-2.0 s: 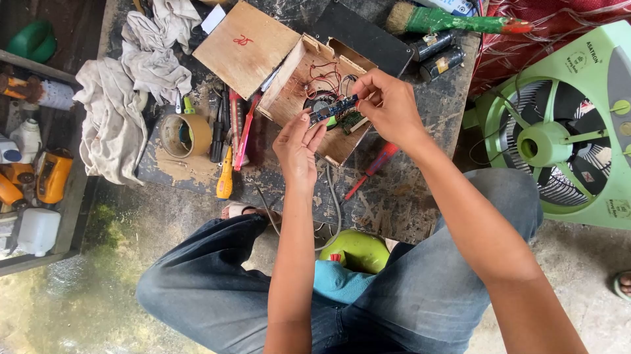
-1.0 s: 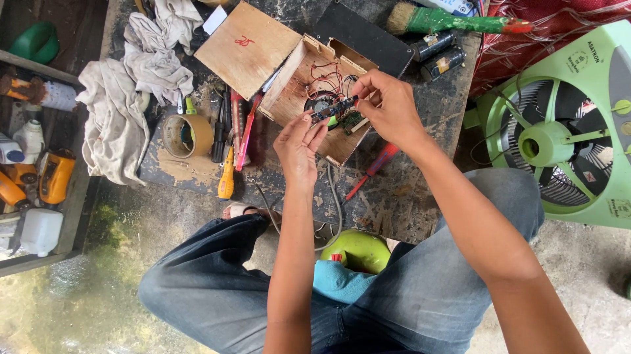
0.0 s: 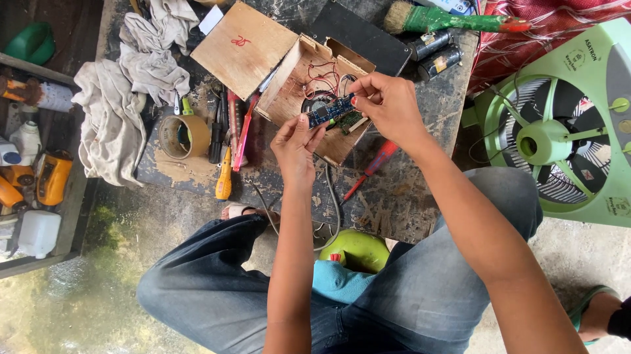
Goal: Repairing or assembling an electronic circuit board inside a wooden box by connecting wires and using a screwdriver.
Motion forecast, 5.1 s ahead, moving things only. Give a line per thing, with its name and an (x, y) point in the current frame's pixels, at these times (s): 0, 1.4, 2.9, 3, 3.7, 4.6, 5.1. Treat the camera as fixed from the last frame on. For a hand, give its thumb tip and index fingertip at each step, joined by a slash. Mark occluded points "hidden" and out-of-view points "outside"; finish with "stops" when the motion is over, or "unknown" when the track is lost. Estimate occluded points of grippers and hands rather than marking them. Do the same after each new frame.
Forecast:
blue circuit board: (331, 111) (333, 112) (318, 108) (314, 110) (311, 111) stops
left hand: (303, 116)/(309, 116) (304, 114)/(308, 118) (317, 115)/(316, 114) stops
right hand: (357, 105)/(351, 93) (359, 105)/(353, 96) (344, 106)/(341, 106) (341, 109)/(338, 109) (334, 121)/(331, 114) stops

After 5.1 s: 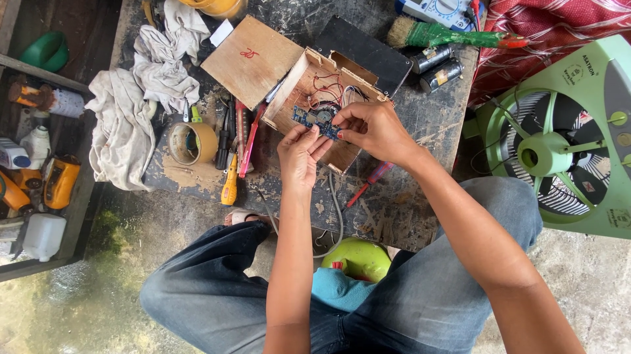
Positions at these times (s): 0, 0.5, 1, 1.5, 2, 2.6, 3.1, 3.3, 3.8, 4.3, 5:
blue circuit board: (317, 123) (317, 122) (318, 122) (319, 123) (319, 124) (329, 128) (348, 111) (346, 111) (341, 112) stops
left hand: (317, 125)/(312, 131) (316, 123)/(313, 130) (317, 123)/(314, 132) (319, 123)/(313, 133) (320, 123)/(313, 134) (327, 128)/(326, 128) (329, 126)/(324, 117) (331, 128)/(327, 122) (318, 126)/(317, 121) stops
right hand: (338, 134)/(334, 123) (338, 135)/(336, 126) (343, 130)/(342, 118) (342, 130)/(341, 122) (344, 131)/(341, 123) (349, 119)/(346, 117) (361, 103)/(361, 89) (359, 106)/(360, 87) (362, 101)/(362, 86) (359, 103)/(359, 87) (361, 105)/(357, 92)

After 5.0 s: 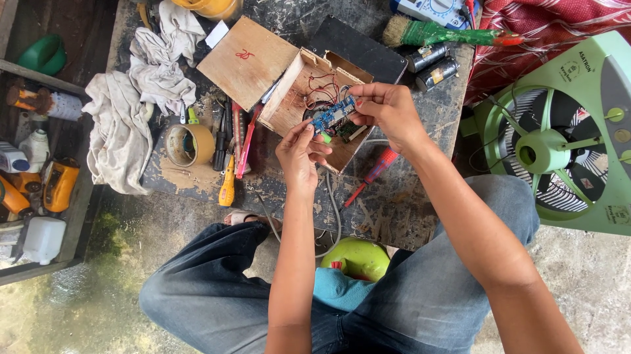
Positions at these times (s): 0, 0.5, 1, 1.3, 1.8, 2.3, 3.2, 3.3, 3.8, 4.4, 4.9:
left hand: (310, 127)/(311, 122) (311, 127)/(310, 118) (315, 128)/(313, 119) (316, 128)/(313, 119) (317, 130)/(314, 119) (317, 130)/(316, 121) (325, 138)/(318, 136) (325, 138)/(318, 136) (326, 138)/(320, 136) (310, 131)/(309, 128) (312, 134)/(306, 122)
right hand: (357, 105)/(352, 92) (360, 104)/(354, 92) (344, 124)/(351, 101) (349, 115)/(350, 99) (351, 117)/(349, 99) (353, 118)/(349, 106) (358, 122)/(355, 108) (359, 123)/(356, 108) (360, 123)/(357, 109) (352, 111)/(346, 92) (361, 109)/(348, 95)

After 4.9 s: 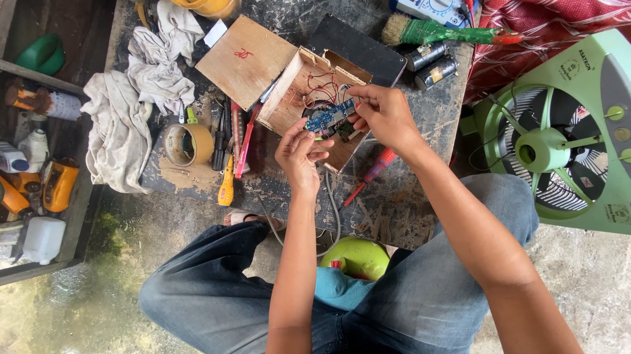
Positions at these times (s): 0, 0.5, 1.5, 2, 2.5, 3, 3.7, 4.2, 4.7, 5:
blue circuit board: (330, 115) (331, 118) (330, 113) (331, 114) (331, 114) (334, 117) (343, 95) (342, 88) (344, 94) (354, 96)
left hand: (311, 132)/(305, 120) (308, 129)/(306, 121) (311, 130)/(307, 119) (314, 133)/(306, 119) (311, 131)/(306, 117) (314, 132)/(308, 117) (302, 139)/(300, 126) (317, 141)/(318, 130) (321, 155)/(320, 145) (322, 154)/(318, 142)
right hand: (360, 107)/(347, 93) (360, 107)/(349, 94) (358, 106)/(348, 93) (356, 109)/(350, 94) (353, 116)/(353, 98) (347, 121)/(346, 101) (358, 98)/(356, 80) (368, 94)/(361, 71) (368, 100)/(358, 78) (382, 103)/(372, 82)

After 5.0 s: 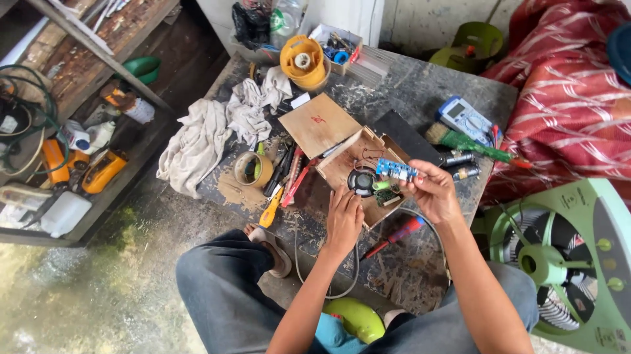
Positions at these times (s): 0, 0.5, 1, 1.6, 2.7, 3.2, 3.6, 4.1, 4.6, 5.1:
blue circuit board: (397, 170) (389, 168) (398, 160) (378, 167) (390, 156) stops
green cylindrical battery: (382, 185) (382, 185) (377, 170) (361, 170) hidden (364, 168) (365, 165) (367, 161) (369, 165) (371, 171)
left hand: (360, 207)/(359, 197) (357, 197)/(356, 181) (358, 202)/(366, 184) (362, 192)/(354, 179) (352, 168)/(348, 161) (357, 182)/(351, 173) (359, 180)/(354, 175) (358, 178)/(348, 162) (362, 188)/(352, 167) (368, 195)/(356, 171)
right hand: (418, 181)/(414, 164) (409, 178)/(404, 162) (416, 173)/(412, 157) (396, 179)/(393, 162) (403, 165)/(404, 153) stops

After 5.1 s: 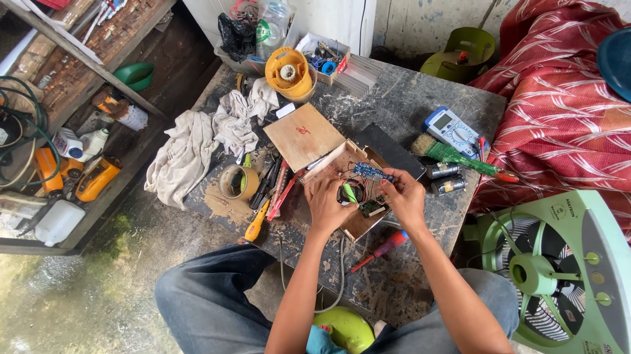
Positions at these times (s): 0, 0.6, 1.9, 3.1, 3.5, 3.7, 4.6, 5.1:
blue circuit board: (373, 173) (372, 172) (372, 173) (373, 171) (372, 172) (372, 172) (371, 173) (358, 181)
green cylindrical battery: (349, 193) (345, 188) (349, 191) (349, 190) (347, 188) (349, 189) (341, 190) (336, 187)
left hand: (355, 209)/(342, 185) (348, 200)/(338, 178) (355, 205)/(336, 172) (357, 205)/(335, 171) (353, 201)/(333, 171) (353, 202)/(333, 170) (347, 203)/(328, 170) (339, 201)/(323, 172)
right hand: (383, 183)/(384, 171) (383, 182)/(384, 171) (384, 183)/(384, 172) (383, 182)/(384, 171) (383, 183)/(384, 171) (383, 182)/(384, 171) (382, 184)/(383, 173) (368, 192)/(368, 178)

